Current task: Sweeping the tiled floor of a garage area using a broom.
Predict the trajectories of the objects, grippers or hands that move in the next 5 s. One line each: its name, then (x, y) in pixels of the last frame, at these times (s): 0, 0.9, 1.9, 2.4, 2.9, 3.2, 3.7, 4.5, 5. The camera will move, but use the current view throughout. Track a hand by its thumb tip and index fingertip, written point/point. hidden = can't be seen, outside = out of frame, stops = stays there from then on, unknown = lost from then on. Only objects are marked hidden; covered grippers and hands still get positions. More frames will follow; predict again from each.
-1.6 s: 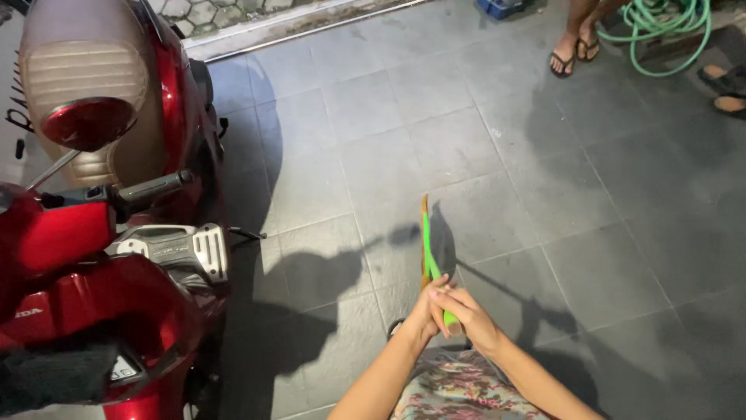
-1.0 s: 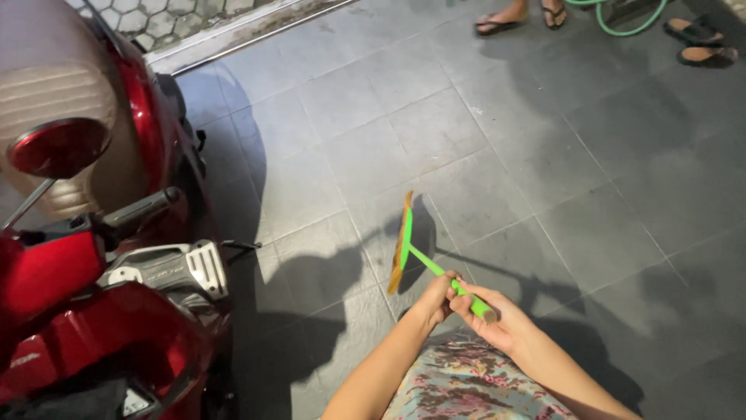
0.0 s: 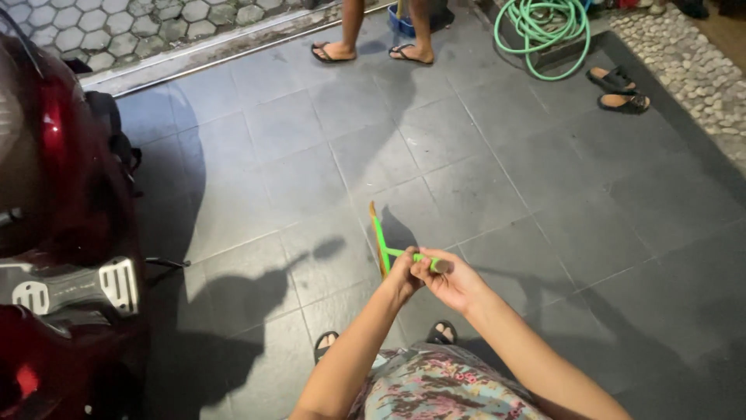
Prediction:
green broom with brown bristles: (393, 252) (596, 192) (516, 176) (597, 174) (513, 171) (616, 151) outside (630, 117) (719, 82)
left hand: (418, 247)/(427, 252) (626, 245)/(634, 269) (553, 226)/(564, 241) (578, 229)/(581, 242) (546, 217)/(557, 230) (642, 198)/(656, 225) (685, 189)/(684, 212) (636, 187)/(639, 196) (651, 128)/(657, 140)
right hand: (427, 251)/(420, 257) (623, 281)/(614, 273) (564, 229)/(560, 234) (566, 241)/(554, 252) (558, 217)/(554, 222) (693, 213)/(685, 215) outside (704, 163)/(702, 167) (707, 126)/(703, 129)

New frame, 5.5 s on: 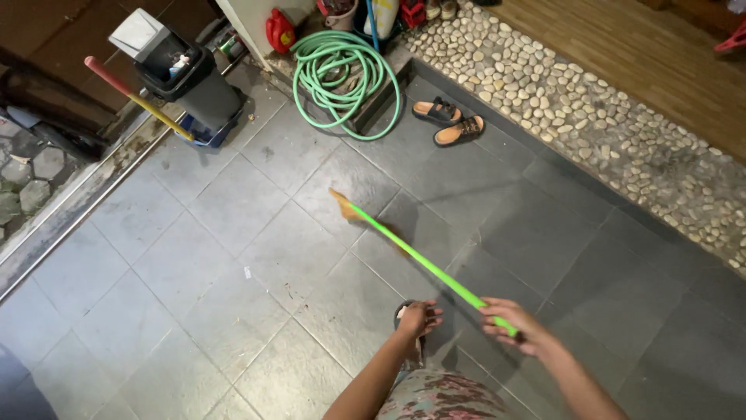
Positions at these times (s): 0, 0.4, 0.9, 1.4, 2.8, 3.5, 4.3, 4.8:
green broom with brown bristles: (409, 250) (474, 203) (385, 276) (409, 243) (409, 304) (290, 287) (273, 288) (345, 276)
left hand: (427, 296)/(438, 297) (447, 275)/(460, 275) (424, 287)/(424, 283) (426, 298)/(433, 291) (376, 348)/(388, 338) (327, 329)/(345, 323) (309, 325)/(320, 318) (323, 328)/(335, 322)
right hand: (484, 310)/(477, 300) (513, 287)/(515, 286) (437, 317)/(441, 321) (449, 309)/(450, 311) (406, 333)/(412, 335) (375, 310)/(372, 316) (340, 305)/(337, 310) (351, 334)/(356, 339)

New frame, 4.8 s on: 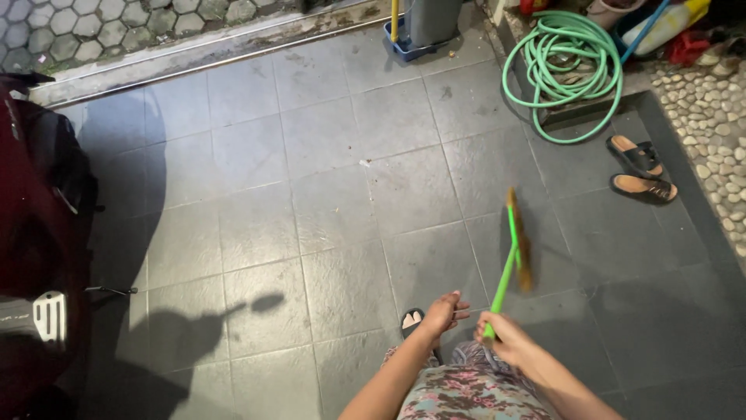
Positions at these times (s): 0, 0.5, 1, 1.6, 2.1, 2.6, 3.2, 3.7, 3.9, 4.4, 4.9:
green broom with brown bristles: (509, 265) (425, 242) (604, 233) (466, 205) (603, 157) (543, 190) (542, 173) (486, 201) (470, 182) (553, 169) (534, 140)
left hand: (458, 292)/(463, 293) (447, 282)/(445, 277) (495, 271)/(500, 278) (497, 236)/(500, 243) (539, 200)/(530, 205) (511, 219)/(509, 220) (508, 217)/(504, 216) (497, 221)/(497, 222) (494, 218)/(490, 222) (516, 211)/(513, 212) (522, 198)/(524, 205)
right hand: (478, 315)/(483, 322) (480, 296)/(478, 298) (606, 292)/(601, 297) (507, 243)/(510, 248) (703, 201)/(686, 205) (525, 228)/(529, 232) (602, 237)/(597, 241) (493, 251)/(500, 255) (544, 210)/(545, 214) (552, 233)/(564, 233) (598, 188)/(591, 193)

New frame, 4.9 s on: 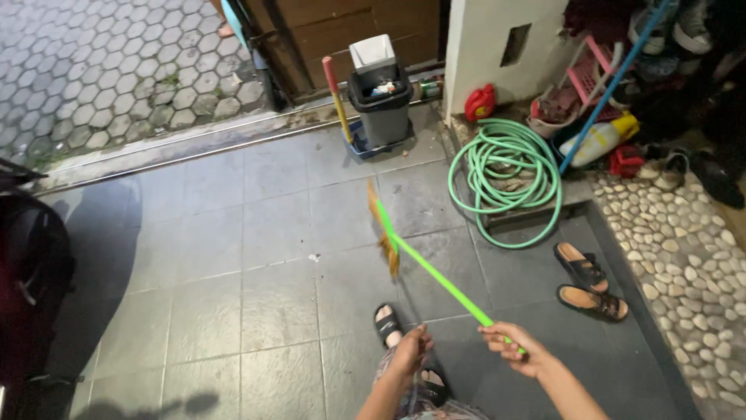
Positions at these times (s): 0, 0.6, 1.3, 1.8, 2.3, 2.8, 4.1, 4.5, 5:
green broom with brown bristles: (428, 267) (455, 246) (435, 201) (460, 116) (443, 131) (427, 171) (389, 330) (352, 225) (329, 269)
left hand: (423, 324)/(431, 329) (458, 286)/(462, 296) (453, 232)/(457, 238) (443, 196)/(447, 199) (443, 193)/(447, 193) (432, 204)/(435, 201) (399, 300)/(404, 291) (390, 276)/(390, 272) (382, 274)/(383, 270)
right hand: (487, 329)/(483, 332) (499, 302)/(493, 301) (488, 235)/(480, 238) (512, 151)/(509, 151) (523, 138)/(518, 143) (462, 192)/(469, 187) (408, 285)/(411, 289) (384, 196)/(387, 199) (413, 236)/(405, 238)

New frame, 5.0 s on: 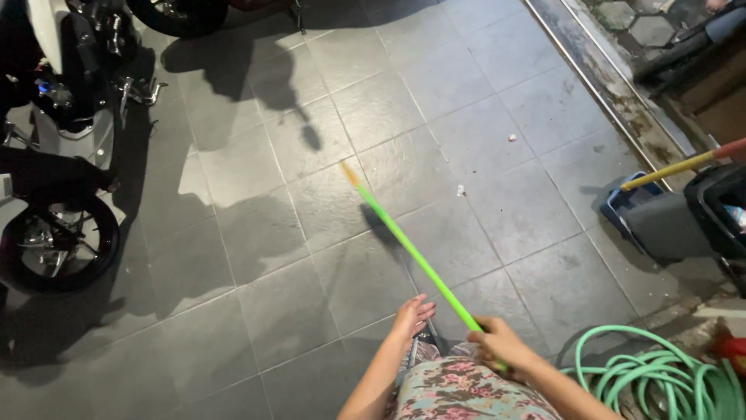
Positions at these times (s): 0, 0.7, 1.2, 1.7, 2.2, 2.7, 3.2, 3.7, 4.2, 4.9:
green broom with brown bristles: (406, 243) (446, 219) (358, 289) (444, 199) (358, 256) (342, 236) (415, 169) (318, 224) (408, 174) (259, 237)
left hand: (419, 297)/(426, 294) (408, 300)/(416, 297) (393, 290)/(413, 301) (398, 291)/(407, 290) (377, 285)/(395, 285) (351, 272)/(357, 270) (369, 251)/(378, 249) (354, 244)/(369, 246) (368, 249)/(378, 247) (306, 254)/(321, 252)
right hand: (470, 333)/(466, 321) (462, 283)/(467, 276) (433, 316)/(430, 323) (471, 246)/(470, 251) (420, 313)/(417, 310) (400, 254)/(401, 256) (433, 224)/(437, 225) (378, 242)/(379, 246) (452, 201)/(455, 206) (313, 264)/(311, 266)

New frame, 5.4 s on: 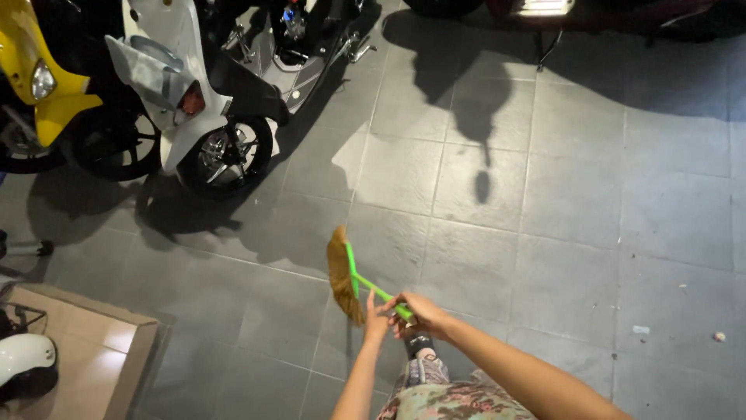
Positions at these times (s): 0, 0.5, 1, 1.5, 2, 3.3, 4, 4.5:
green broom with brown bristles: (369, 286) (352, 257) (440, 225) (365, 190) (293, 230) (353, 239) (476, 205) (357, 238)
left hand: (389, 307)/(377, 286) (369, 271)/(374, 275) (467, 252)/(464, 247) (399, 236)/(403, 221) (329, 251)/(318, 245) (397, 264)/(405, 273) (454, 264)/(458, 273) (403, 261)/(410, 268)
right hand: (401, 297)/(389, 303) (361, 264)/(366, 301) (454, 234)/(453, 269) (380, 244)/(383, 261) (332, 261)/(336, 263) (401, 275)/(408, 281) (448, 270)/(445, 276) (408, 264)/(411, 272)

